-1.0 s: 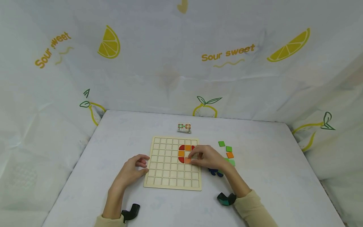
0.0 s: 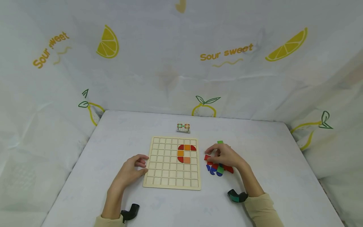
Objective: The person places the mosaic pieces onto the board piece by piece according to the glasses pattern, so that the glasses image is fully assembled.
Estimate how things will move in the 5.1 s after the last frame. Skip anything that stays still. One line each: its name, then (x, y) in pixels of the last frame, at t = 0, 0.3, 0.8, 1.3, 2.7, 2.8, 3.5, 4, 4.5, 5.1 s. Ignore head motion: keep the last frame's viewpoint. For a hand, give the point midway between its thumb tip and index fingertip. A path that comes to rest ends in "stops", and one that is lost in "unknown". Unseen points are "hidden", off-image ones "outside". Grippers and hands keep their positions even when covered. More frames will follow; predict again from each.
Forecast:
red quarter-circle tile: (207, 158) (207, 158) (207, 156) (208, 156) (193, 160) stops
right hand: (211, 158) (210, 159) (210, 158) (210, 158) (197, 161) (197, 162) (206, 158) (217, 158) (228, 156) (235, 155)

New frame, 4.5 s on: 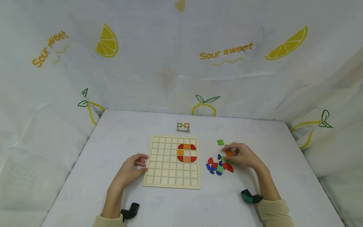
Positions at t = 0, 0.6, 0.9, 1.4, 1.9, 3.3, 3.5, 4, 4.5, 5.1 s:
orange square tile: (229, 153) (229, 153) (229, 154) (224, 151) (208, 149) (193, 153) stops
right hand: (228, 155) (234, 155) (235, 155) (230, 153) (213, 152) (198, 154) (199, 155) (206, 160) (211, 167) (211, 167)

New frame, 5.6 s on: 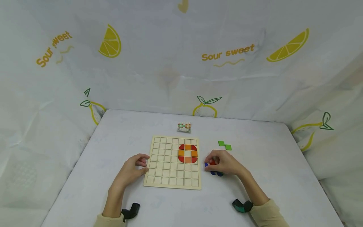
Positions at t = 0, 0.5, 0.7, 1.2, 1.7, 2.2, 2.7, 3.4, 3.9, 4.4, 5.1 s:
blue semicircle tile: (206, 165) (197, 166) (195, 166) stops
blue semicircle tile: (213, 173) (213, 173) (213, 173) (213, 173) (213, 173) (213, 173) (213, 172) (212, 172) (205, 169) (195, 175) (192, 175)
right hand: (210, 167) (200, 170) (198, 170) (198, 171) (207, 168) (216, 171) (217, 174) (217, 174) (210, 171) (201, 176) (197, 175)

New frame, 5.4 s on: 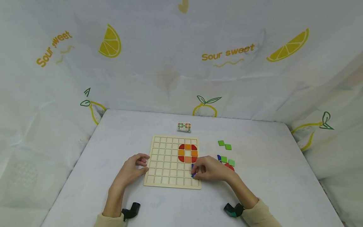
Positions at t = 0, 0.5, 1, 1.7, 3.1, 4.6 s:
blue semicircle tile: (219, 158) (219, 158) (219, 157) (219, 156) (202, 165) (188, 181)
right hand: (197, 178) (198, 176) (212, 164) (222, 158) (205, 167) (195, 179)

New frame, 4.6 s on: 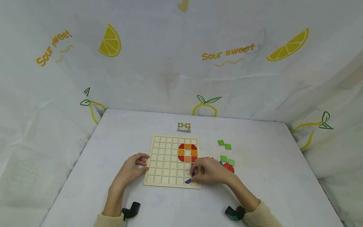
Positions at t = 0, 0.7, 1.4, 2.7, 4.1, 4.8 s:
green square tile: (228, 146) (228, 146) (229, 147) (198, 149) (175, 152) (175, 152)
right hand: (195, 179) (223, 153) (232, 149) (201, 151) (179, 153) (187, 150)

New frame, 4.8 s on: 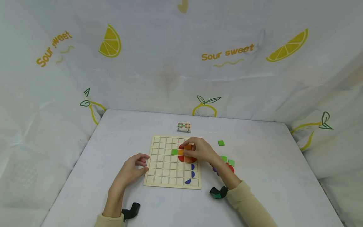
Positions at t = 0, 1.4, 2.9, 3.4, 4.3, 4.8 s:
green square tile: (221, 143) (221, 143) (182, 146) (172, 149) (168, 152) (168, 152)
right hand: (187, 150) (224, 145) (185, 147) (174, 152) (171, 154) (176, 153)

